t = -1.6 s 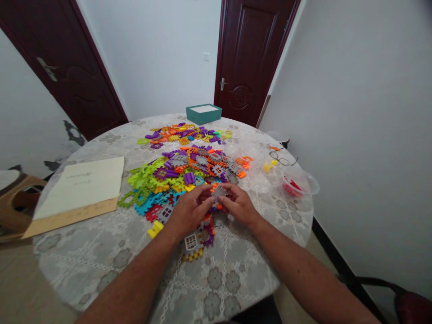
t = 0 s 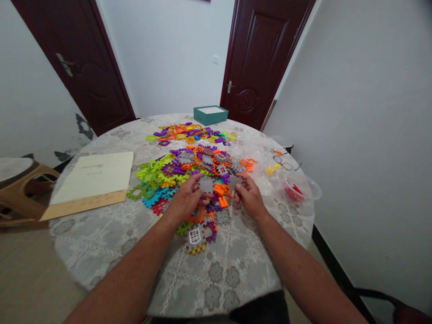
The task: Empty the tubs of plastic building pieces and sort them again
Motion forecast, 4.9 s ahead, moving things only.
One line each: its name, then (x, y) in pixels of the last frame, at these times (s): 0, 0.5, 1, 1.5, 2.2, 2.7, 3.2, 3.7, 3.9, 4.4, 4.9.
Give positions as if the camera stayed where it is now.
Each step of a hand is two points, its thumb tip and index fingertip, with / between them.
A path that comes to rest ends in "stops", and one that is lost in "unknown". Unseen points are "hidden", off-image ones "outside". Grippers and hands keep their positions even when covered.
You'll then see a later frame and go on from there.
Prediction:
grey square building piece: (206, 184) (217, 190) (270, 171) (266, 178) (259, 187) (259, 187) (259, 187) (259, 187) hidden hidden hidden
grey square building piece: (235, 182) (221, 189) (272, 172) (267, 179) (260, 188) (260, 188) (260, 188) (260, 188) hidden hidden hidden
grey square building piece: (223, 217) (223, 217) (223, 217) (223, 217) (224, 217) (240, 193) (241, 181) (228, 195) (231, 195) (265, 175) (265, 179)
white lattice window piece: (195, 237) (195, 237) (195, 237) (195, 237) hidden hidden hidden hidden hidden (220, 201) (221, 198)
left hand: (205, 190)/(205, 175) (218, 199)/(220, 180) (186, 174)/(186, 167) (153, 166)/(155, 161) (199, 256)/(204, 230) (217, 219)/(218, 204) (218, 190)/(213, 182) (223, 196)/(228, 196) (224, 200)/(230, 198) (219, 207)/(219, 201) (215, 207)/(218, 194)
right hand: (236, 185)/(235, 176) (224, 193)/(221, 190) (269, 175)/(270, 168) (266, 179)/(263, 174) (226, 220)/(223, 215) (239, 192)/(239, 199) (240, 187)/(239, 188) (233, 194)/(231, 195) (233, 196)/(230, 196) (264, 181)/(264, 176) (268, 180)/(269, 174)

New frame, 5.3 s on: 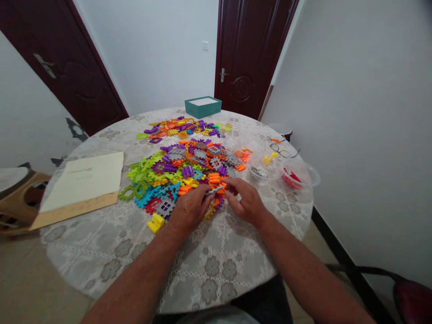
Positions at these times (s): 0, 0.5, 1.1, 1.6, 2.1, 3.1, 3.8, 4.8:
white lattice window piece: (215, 190) (224, 192) (256, 173) hidden hidden hidden hidden hidden
grey four-hole window piece: (165, 206) (165, 206) (165, 206) (165, 206) (174, 200) (262, 166) (258, 173) (258, 173)
yellow ridged building piece: (156, 222) (156, 222) (156, 222) (160, 221) (160, 215) (192, 185) (204, 192) (275, 146)
left hand: (212, 196)/(212, 191) (216, 199)/(215, 199) (163, 206)/(160, 197) (166, 221)/(165, 205) (172, 212)/(168, 195) (191, 177)/(199, 174) (209, 192)/(207, 192) (165, 171)/(165, 165)
right hand: (229, 192)/(224, 183) (235, 190)/(233, 187) (264, 174)/(264, 169) (252, 179)/(248, 176) (237, 187)/(231, 183) (263, 170)/(262, 161) (216, 205)/(212, 188) (279, 150)/(280, 143)

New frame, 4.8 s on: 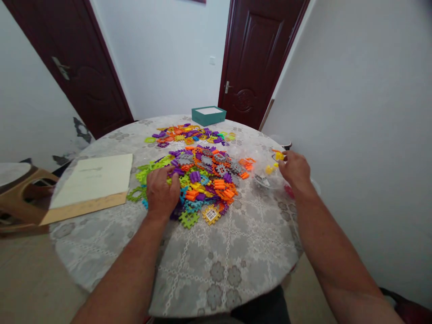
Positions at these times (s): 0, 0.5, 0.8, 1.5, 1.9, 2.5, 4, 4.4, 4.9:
yellow ridged building piece: (279, 157) (274, 172) stops
orange ridged building piece: hidden hidden hidden (235, 188) (233, 189) (231, 194) (220, 195) stops
left hand: (177, 174)/(176, 169) (178, 178)/(178, 172) (178, 177)/(179, 172) (200, 187)/(203, 184) (200, 187)/(203, 185) (203, 189)/(207, 188) (215, 197)/(215, 194) (218, 197)/(218, 193) (217, 197)/(219, 191)
right hand: (282, 160)/(283, 154) (243, 176)/(238, 172) (223, 191)/(216, 183) (238, 180)/(238, 184) (233, 194)/(227, 189) (232, 197)/(228, 190) (218, 201)/(213, 187) (225, 193)/(221, 189) (223, 194)/(221, 187)

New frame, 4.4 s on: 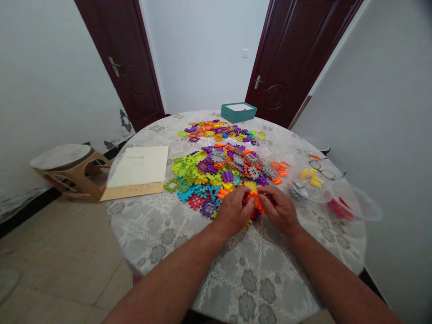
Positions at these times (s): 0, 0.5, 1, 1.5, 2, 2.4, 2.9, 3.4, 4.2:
orange ridged building piece: (254, 198) (255, 196) (262, 199) (260, 190) (260, 192) (258, 193) (277, 178) (270, 185) (303, 165)
left hand: (252, 201)/(253, 196) (252, 200)/(253, 194) (260, 209)/(263, 207) (261, 197)/(259, 178) (255, 199)/(260, 185) (254, 199)/(261, 186) (247, 186)/(249, 184) (247, 189)/(248, 187) (246, 188)/(247, 187)
right hand: (260, 198)/(257, 192) (259, 198)/(256, 190) (260, 200)/(257, 191) (264, 195)/(260, 185) (259, 197)/(258, 188) (260, 198)/(257, 190) (278, 183)/(276, 175) (275, 188)/(270, 183) (302, 167)/(300, 164)

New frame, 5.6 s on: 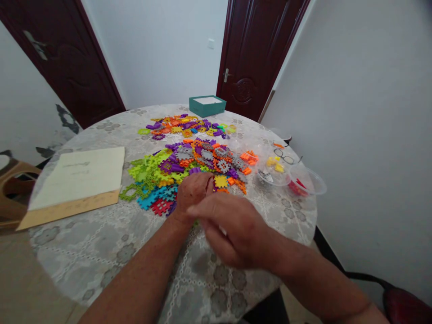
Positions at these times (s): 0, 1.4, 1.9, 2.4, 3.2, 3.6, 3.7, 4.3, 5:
purple building piece: hidden (223, 173) (236, 169) (228, 174) (234, 141) stops
left hand: (212, 180)/(213, 179) (213, 183)/(216, 177) (205, 179)/(207, 172) (199, 177)/(199, 169) (200, 178)/(200, 167) (201, 177)/(201, 166) (201, 177)/(202, 167) (202, 178)/(204, 171) (203, 179)/(205, 172)
right hand: (220, 251)/(204, 238) (224, 178)/(222, 170) (240, 172)/(236, 164) (232, 177)/(224, 168) (239, 132)/(236, 129) (229, 186)/(226, 176) (228, 189)/(226, 179) (236, 173)/(234, 162) (235, 172)/(237, 159)

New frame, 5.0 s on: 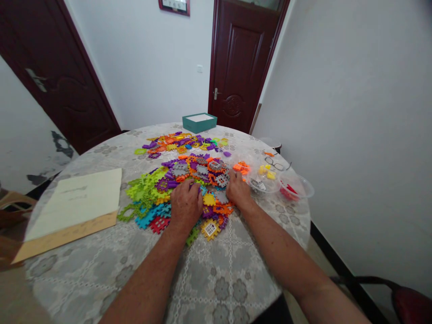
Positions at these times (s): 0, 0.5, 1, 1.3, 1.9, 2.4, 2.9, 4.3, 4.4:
grey toothed building piece: hidden hidden (226, 180) (226, 181) (228, 173) (214, 187) (221, 181) (216, 185) (221, 187)
grey toothed window piece: hidden hidden hidden hidden hidden (206, 188) (207, 186) (210, 188) (216, 189)
left hand: (199, 193)/(201, 186) (200, 193)/(200, 187) (200, 193)/(200, 186) (200, 193)/(201, 186) (205, 191)/(206, 180) (206, 189)/(205, 184) (202, 185)/(198, 184) (210, 192)/(211, 180) (212, 193)/(213, 180)
right hand: (230, 183)/(231, 171) (228, 184)/(230, 177) (233, 186)/(228, 179) (228, 188)/(225, 178) (226, 180)/(226, 181) (211, 196)/(208, 192) (221, 181)/(221, 173) (214, 186)/(213, 178) (217, 185)/(215, 177)

